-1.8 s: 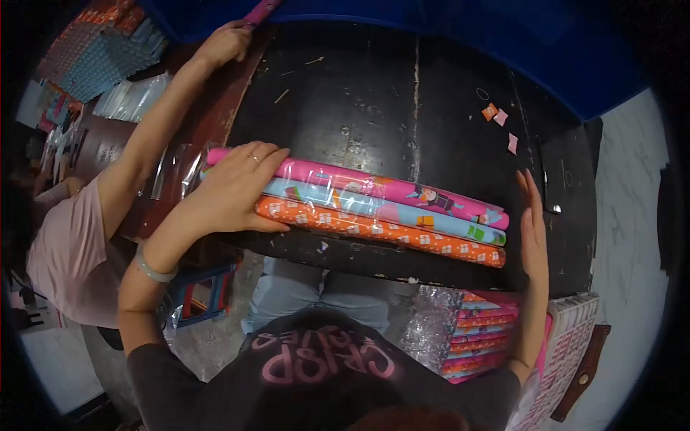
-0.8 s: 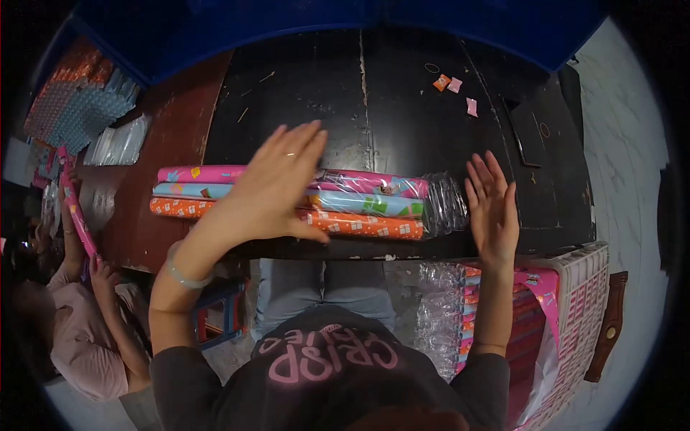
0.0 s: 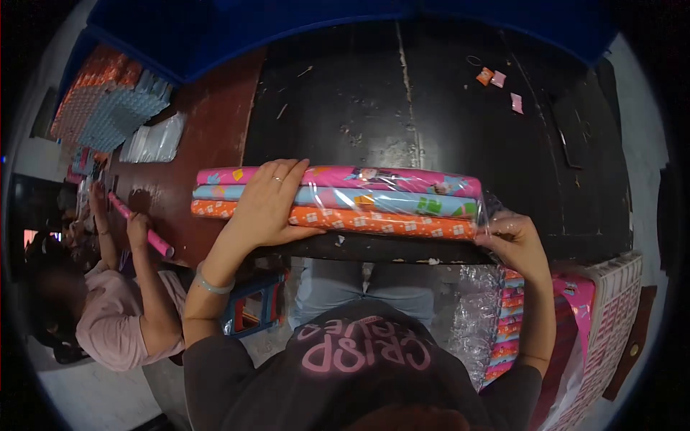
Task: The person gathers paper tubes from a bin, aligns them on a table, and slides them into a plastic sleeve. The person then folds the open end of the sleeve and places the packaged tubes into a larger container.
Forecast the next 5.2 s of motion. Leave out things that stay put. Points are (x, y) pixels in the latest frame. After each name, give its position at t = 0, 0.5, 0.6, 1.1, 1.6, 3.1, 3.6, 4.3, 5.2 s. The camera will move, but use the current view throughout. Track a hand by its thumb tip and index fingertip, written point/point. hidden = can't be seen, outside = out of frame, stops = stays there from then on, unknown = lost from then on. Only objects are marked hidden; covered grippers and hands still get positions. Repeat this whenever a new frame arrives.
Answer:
bundle of three wrapping paper rolls (pink, blue, orange): (339, 199) (325, 198) (321, 194) (318, 193) stops
clear plastic sleeve: (356, 200) (345, 198) (343, 195) (346, 193) (346, 191) stops
left hand: (319, 227)/(305, 162) (333, 227)/(315, 163) stops
right hand: (477, 241)/(476, 235) (496, 210)/(498, 213) (500, 211)/(501, 216) (501, 204)/(500, 209) (503, 213)/(502, 221) (501, 211)/(501, 213) (503, 209)/(504, 216) (497, 215)/(501, 227) (493, 212)/(496, 222)

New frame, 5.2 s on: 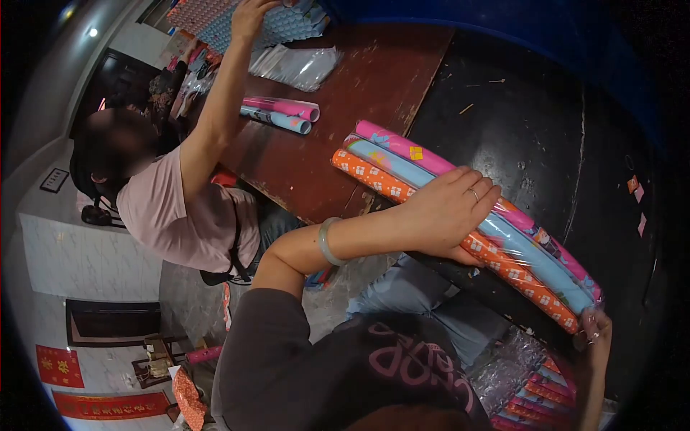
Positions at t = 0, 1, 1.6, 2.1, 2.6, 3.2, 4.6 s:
bundle of three wrapping paper rolls (pink, blue, orange): (483, 213) (480, 210) (486, 225) (491, 232) (497, 264) (474, 295) outside
clear plastic sleeve: (495, 222) (494, 218) (493, 231) (498, 237) (506, 274) (482, 316) outside
left hand: (476, 260)/(496, 191) (477, 259)/(498, 192) (481, 258)/(498, 191) (476, 260)/(501, 194) (467, 279)/(503, 216) (440, 295)/(499, 258) outside
right hand: (586, 312)/(583, 321) (591, 322)/(588, 327) (576, 323)/(570, 340) (582, 336)/(569, 340) (574, 399)/(586, 383) (508, 406)/(514, 391) outside

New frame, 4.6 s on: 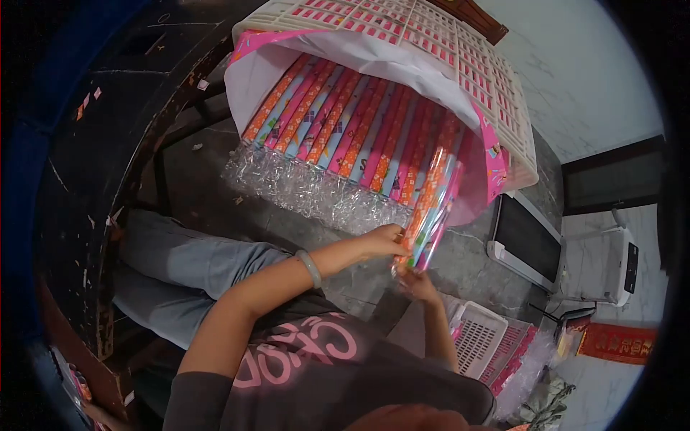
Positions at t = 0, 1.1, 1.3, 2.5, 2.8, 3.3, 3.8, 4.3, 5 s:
bundle of three wrapping paper rolls (pink, blue, orange): (440, 189) (443, 167) (443, 167) hidden hidden hidden hidden hidden hidden
clear plastic sleeve: (436, 201) (440, 184) (440, 184) hidden hidden hidden hidden hidden hidden
bundle of three wrapping paper rolls (pink, blue, orange): hidden (82, 333) (82, 333) (82, 333) (82, 333) (82, 333) (83, 335) (84, 313) (84, 322)
left hand: (410, 254)/(406, 235) (258, 237)/(263, 224) (251, 235)/(258, 223) (195, 272)/(204, 255) (135, 354)/(126, 330) (89, 388)/(75, 380) (75, 359)/(62, 363) (86, 349)/(66, 346) (86, 360)/(69, 360)
right hand: (403, 264)/(395, 266) (440, 244)/(433, 258) (438, 184)/(439, 182) (300, 117)/(307, 104) (151, 211)/(145, 204) (76, 351)/(48, 341) (82, 350)/(67, 346) (77, 325)/(61, 320) (82, 265)/(55, 255)

